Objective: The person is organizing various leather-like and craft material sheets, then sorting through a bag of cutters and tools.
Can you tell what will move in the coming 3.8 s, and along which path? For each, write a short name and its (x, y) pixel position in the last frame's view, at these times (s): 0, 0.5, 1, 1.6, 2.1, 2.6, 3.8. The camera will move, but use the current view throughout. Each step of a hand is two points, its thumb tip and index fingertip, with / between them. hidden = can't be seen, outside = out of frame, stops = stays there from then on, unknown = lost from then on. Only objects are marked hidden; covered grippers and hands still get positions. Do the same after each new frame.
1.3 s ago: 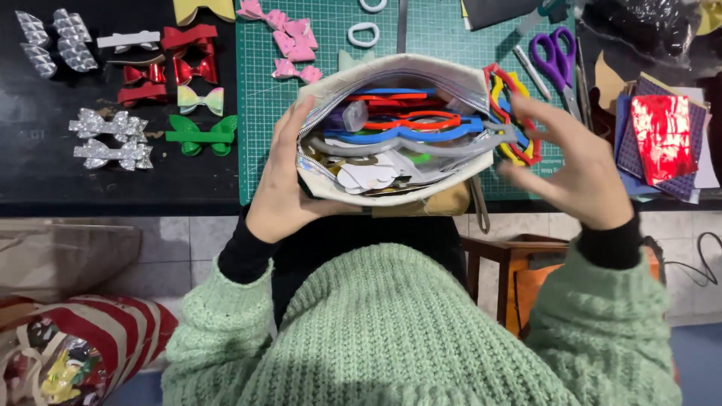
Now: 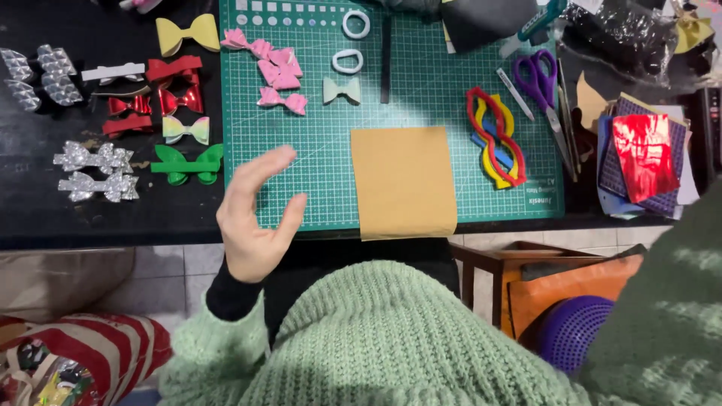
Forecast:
red bow-shaped cutter: (496, 136) (496, 136) (496, 136) (493, 124) (390, 118) (385, 114) (385, 109)
left hand: (304, 195)/(280, 158) (308, 223)/(299, 204) (357, 221)/(388, 201) (366, 218)/(376, 193) (364, 224)/(357, 189) (365, 218)/(358, 189) (365, 224)/(360, 194)

